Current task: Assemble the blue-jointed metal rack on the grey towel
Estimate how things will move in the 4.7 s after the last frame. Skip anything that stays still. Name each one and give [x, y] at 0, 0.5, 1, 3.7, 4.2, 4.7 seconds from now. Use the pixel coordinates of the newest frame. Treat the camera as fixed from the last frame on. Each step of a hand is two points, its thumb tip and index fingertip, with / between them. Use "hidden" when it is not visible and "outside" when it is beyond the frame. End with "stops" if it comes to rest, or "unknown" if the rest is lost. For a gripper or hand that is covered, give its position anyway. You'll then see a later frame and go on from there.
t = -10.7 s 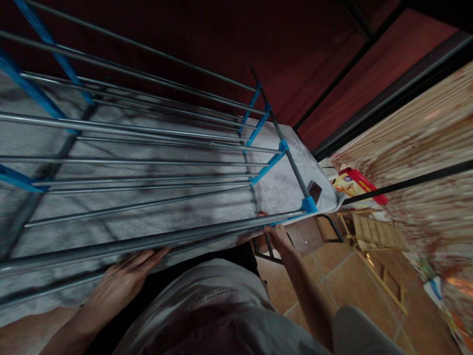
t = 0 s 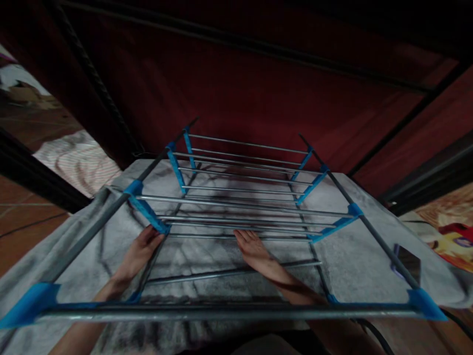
left hand: [166, 234]/[166, 228] [172, 238]/[170, 232] [171, 236]/[169, 234] [169, 212]/[174, 208] [167, 211]/[169, 207] [183, 195]/[181, 182]
right hand: [242, 243]/[232, 233] [237, 242]/[234, 238] [236, 241]/[232, 238] [324, 229]/[309, 226] unknown

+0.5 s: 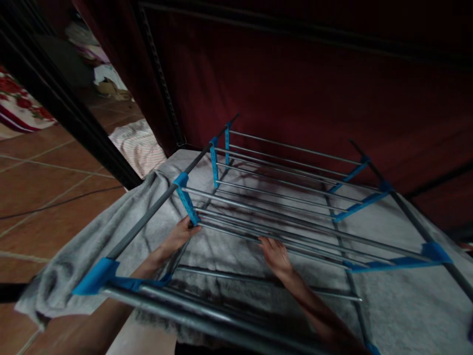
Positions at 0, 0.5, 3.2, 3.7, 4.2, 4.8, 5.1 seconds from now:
left hand: [202, 228]/[201, 221] [201, 226]/[199, 223] [203, 204]/[207, 200] [201, 202]/[202, 198] [217, 189]/[216, 176] [217, 182]/[217, 172] [217, 181]/[218, 174]
right hand: [262, 246]/[258, 242] [261, 246]/[257, 241] [370, 259]/[350, 249] unknown

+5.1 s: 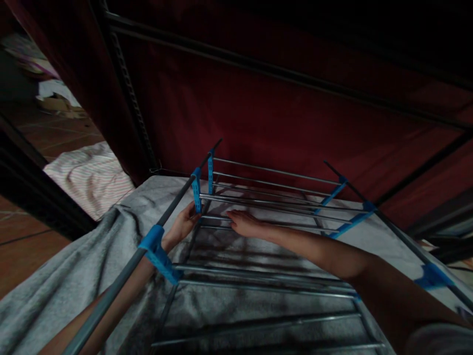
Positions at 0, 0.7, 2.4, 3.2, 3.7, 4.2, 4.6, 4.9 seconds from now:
right hand: [231, 224]/[224, 216] [214, 217]/[209, 213] [210, 213]/[205, 217] [204, 214]/[204, 217] [203, 213]/[202, 218] [203, 215]/[204, 213] [221, 208]/[215, 202] [224, 196]/[217, 193]

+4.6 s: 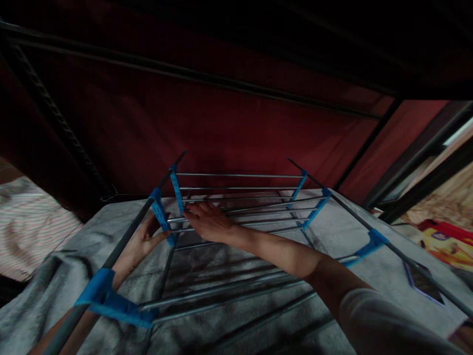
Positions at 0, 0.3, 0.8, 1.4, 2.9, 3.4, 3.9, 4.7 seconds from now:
metal rack with blue joints: [244, 264] [244, 263] [244, 263] [244, 264] [251, 258] [251, 258] [241, 253] [247, 250]
left hand: [173, 231]/[169, 216] [169, 214]/[167, 207] [167, 208]/[166, 207] [166, 210]/[166, 210] unknown
right hand: [192, 226]/[184, 221] [193, 212]/[186, 211] [181, 208]/[179, 204] [182, 208]/[180, 206] [209, 203]/[193, 191] [301, 180]/[294, 164] [322, 189]/[323, 192] [320, 185]/[320, 189]

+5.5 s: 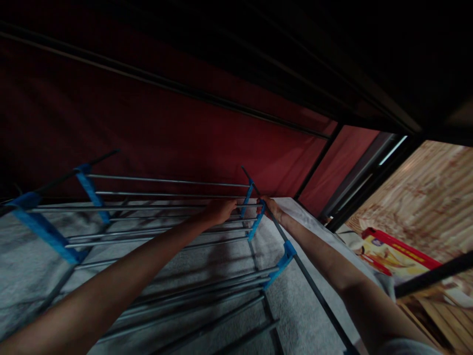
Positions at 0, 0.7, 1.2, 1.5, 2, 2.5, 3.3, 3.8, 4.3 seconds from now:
metal rack with blue joints: [181, 264] [183, 264] [183, 266] [182, 265] [183, 265] [184, 265] [176, 276] stops
right hand: [260, 197]/[259, 202] [259, 199]/[257, 202] [259, 198]/[257, 202] [260, 199]/[257, 202] [260, 200]/[257, 203] [259, 200]/[258, 204] [246, 213]/[252, 216] stops

